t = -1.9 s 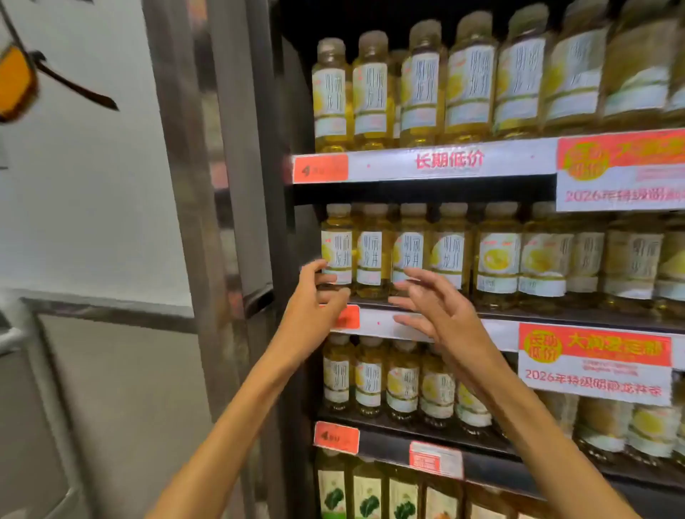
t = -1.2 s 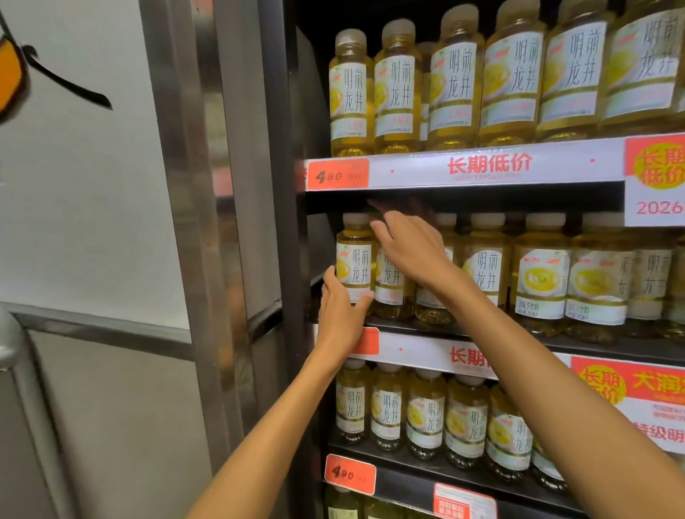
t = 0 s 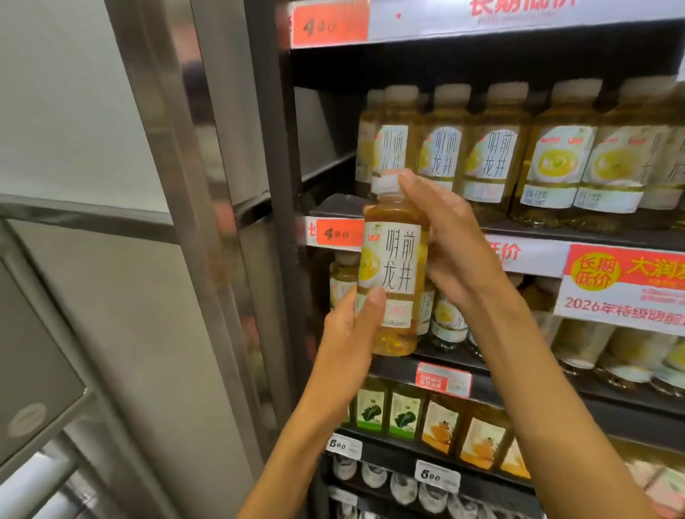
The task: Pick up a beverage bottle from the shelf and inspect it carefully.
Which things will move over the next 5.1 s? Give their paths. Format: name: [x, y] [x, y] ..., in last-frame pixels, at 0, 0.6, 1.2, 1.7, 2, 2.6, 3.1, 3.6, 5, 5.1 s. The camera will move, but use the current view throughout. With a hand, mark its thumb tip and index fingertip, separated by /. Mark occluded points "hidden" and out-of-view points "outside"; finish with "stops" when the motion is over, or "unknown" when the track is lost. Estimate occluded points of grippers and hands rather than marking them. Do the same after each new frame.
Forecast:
green tea bottle with white cap: [393, 264] [418, 408] [428, 410] [416, 399] [412, 397] [397, 390] [402, 400] [409, 402] [418, 390] [422, 389]
left hand: [387, 290]/[405, 274] [393, 423]/[421, 410] [401, 410]/[451, 417] [382, 394]/[434, 407] [388, 402]/[440, 423] [383, 383]/[453, 424] [369, 389]/[424, 409] [378, 392]/[423, 402] [407, 399]/[420, 377] [409, 400]/[420, 377]
right hand: [397, 176]/[375, 177] [443, 314]/[411, 304] [448, 317]/[425, 307] [442, 306]/[420, 296] [432, 304]/[412, 290] [417, 310]/[400, 286] [421, 316]/[420, 277] [429, 317]/[407, 295] [446, 320]/[410, 298] [449, 319]/[414, 297]

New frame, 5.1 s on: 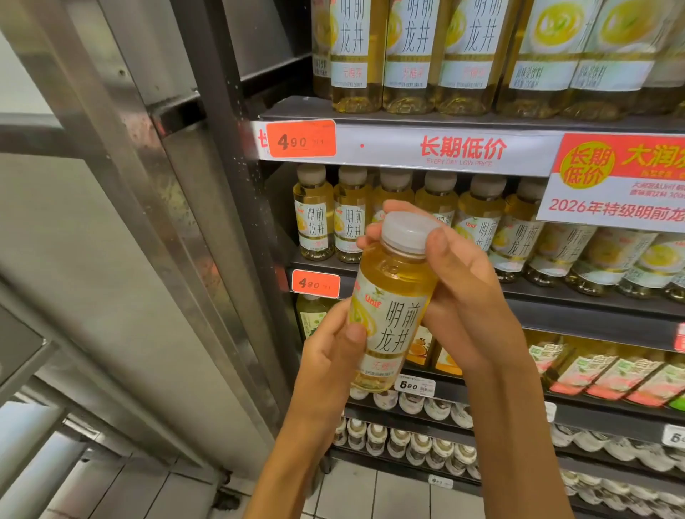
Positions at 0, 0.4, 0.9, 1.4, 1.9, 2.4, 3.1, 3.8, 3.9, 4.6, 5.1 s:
green tea bottle with white cap: [391, 304] [382, 303] [388, 312] [393, 307] [395, 299] [394, 304] [400, 322] [402, 313] [394, 310] [390, 304] [405, 305]
left hand: [375, 316]/[391, 294] [353, 309]/[378, 292] [369, 333]/[392, 323] [374, 320]/[396, 317] [389, 325]/[418, 314] [361, 302]/[418, 316] [401, 333]/[422, 335] [407, 347]/[406, 312] [397, 338]/[400, 303] [356, 316]/[384, 306] [385, 338]/[392, 322]
right hand: [420, 222]/[380, 203] [407, 257]/[369, 207] [423, 214]/[372, 220] [444, 204]/[394, 199] [427, 206]/[392, 187] [413, 207]/[386, 195] [416, 225]/[386, 216] [416, 226]/[401, 214] [405, 233]/[396, 216] [409, 227]/[397, 209] [421, 224]/[401, 202]

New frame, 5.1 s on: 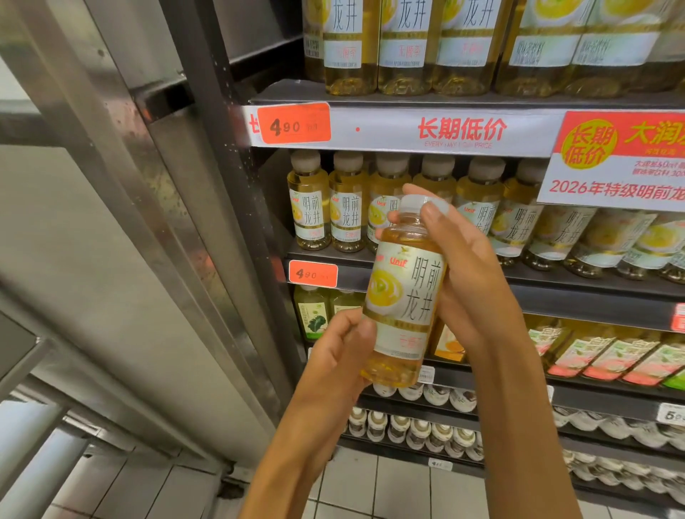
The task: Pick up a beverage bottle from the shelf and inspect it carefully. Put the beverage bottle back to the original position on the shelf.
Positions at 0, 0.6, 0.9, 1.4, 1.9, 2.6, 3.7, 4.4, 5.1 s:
green tea bottle with white cap: [406, 292] [393, 312] [397, 315] [402, 313] [389, 298] [401, 280] [375, 272] [366, 185] outside
left hand: [386, 325]/[392, 309] [376, 318]/[421, 323] [397, 334]/[434, 328] [427, 375]/[416, 329] [412, 362]/[389, 299] [385, 315]/[376, 284] [357, 276]/[406, 287] [334, 194]/[387, 194] [334, 75]/[279, 7]
right hand: [421, 208]/[399, 187] [405, 229]/[373, 238] [398, 240]/[366, 256] [419, 215]/[390, 211] [420, 244]/[375, 202] [452, 203]/[413, 189] [412, 185]/[377, 174] [385, 58]/[356, 33] outside

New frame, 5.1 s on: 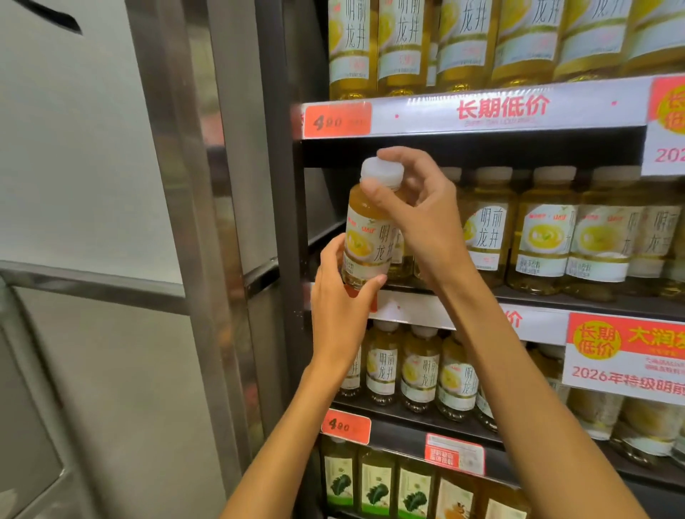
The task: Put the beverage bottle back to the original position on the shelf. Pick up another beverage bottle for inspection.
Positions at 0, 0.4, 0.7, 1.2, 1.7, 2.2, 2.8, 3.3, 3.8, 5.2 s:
green tea bottle with white cap: [370, 230] [354, 229] [356, 226] stops
green tea bottle with white cap: [401, 241] [401, 241] [401, 241] [401, 241] [406, 230] [425, 290] [428, 455] [441, 481] [435, 474] [438, 483]
left hand: [385, 274]/[350, 233] [366, 263]/[338, 233] [365, 260]/[335, 230] [363, 256]/[334, 228] [394, 279]/[372, 244] [448, 353]/[427, 298] [420, 444]/[448, 430] [447, 493]/[463, 499] [413, 478]/[451, 481] [415, 464]/outside
right hand: [365, 183]/[379, 155] [360, 183]/[360, 158] [362, 184]/[372, 167] [382, 183]/[391, 185] [399, 197]/[411, 171] [442, 216]/[423, 202] [444, 362]/[413, 351] [469, 386]/[437, 378] [469, 380]/[434, 370] [448, 383]/[423, 378]

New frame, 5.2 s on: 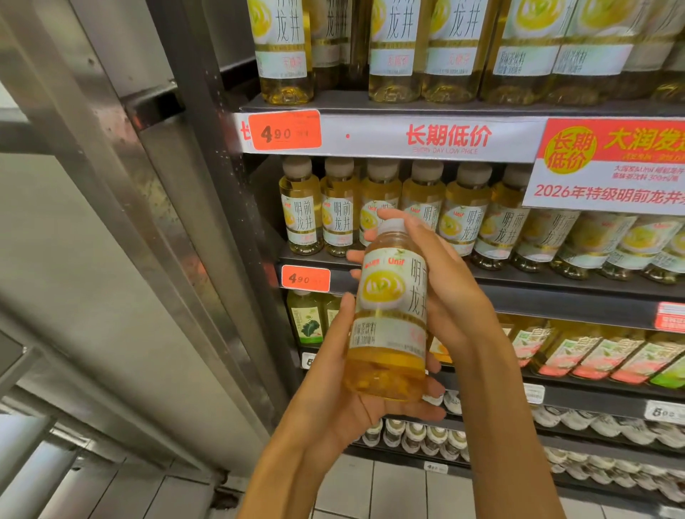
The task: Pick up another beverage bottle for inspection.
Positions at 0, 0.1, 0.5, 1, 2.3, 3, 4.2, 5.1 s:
green tea bottle with white cap: [390, 310] [395, 311] [402, 311] [389, 299] [397, 293] [401, 311] [409, 317] [423, 318]
left hand: [361, 291]/[437, 334] [379, 295]/[452, 333] [408, 310]/[455, 337] [401, 334]/[402, 303] [370, 289]/[409, 293] [364, 295]/[424, 312] [378, 306]/[447, 344] [401, 320]/[438, 324]
right hand: [402, 214]/[375, 214] [399, 221]/[373, 223] [401, 226]/[381, 224] [406, 219]/[383, 208] [447, 198]/[401, 184] [429, 208]/[395, 202] [441, 215]/[403, 207] [441, 221]/[416, 227]

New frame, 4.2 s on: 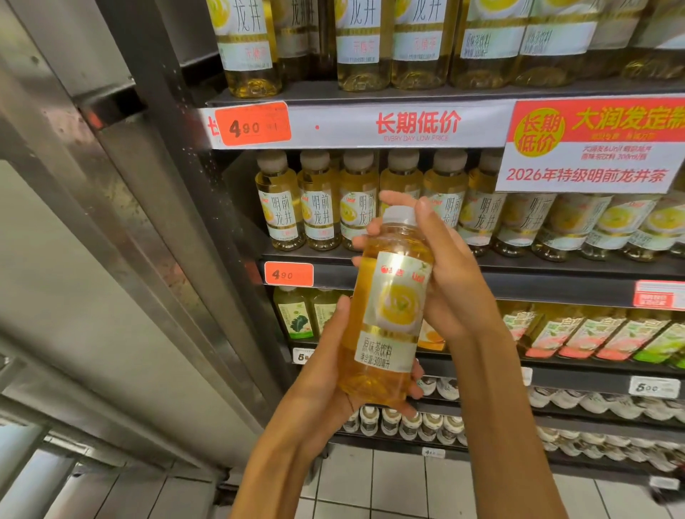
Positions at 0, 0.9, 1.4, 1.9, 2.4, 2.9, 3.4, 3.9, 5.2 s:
green tea bottle with white cap: [386, 307] [401, 308] [403, 314] [393, 308] [379, 308] [353, 316] [375, 316] [369, 315] [364, 336]
left hand: [353, 298]/[423, 332] [374, 311]/[414, 312] [399, 321]/[450, 331] [410, 353]/[406, 318] [384, 337]/[412, 314] [378, 361]/[365, 291] [363, 340]/[388, 322] [335, 307]/[386, 320] [334, 323]/[387, 342]
right hand: [410, 203]/[374, 198] [412, 210]/[390, 217] [396, 226]/[366, 254] [410, 216]/[391, 211] [386, 205]/[353, 192] [351, 320]/[321, 249] [385, 220]/[364, 219] [384, 214]/[358, 208] [363, 236]/[340, 240]

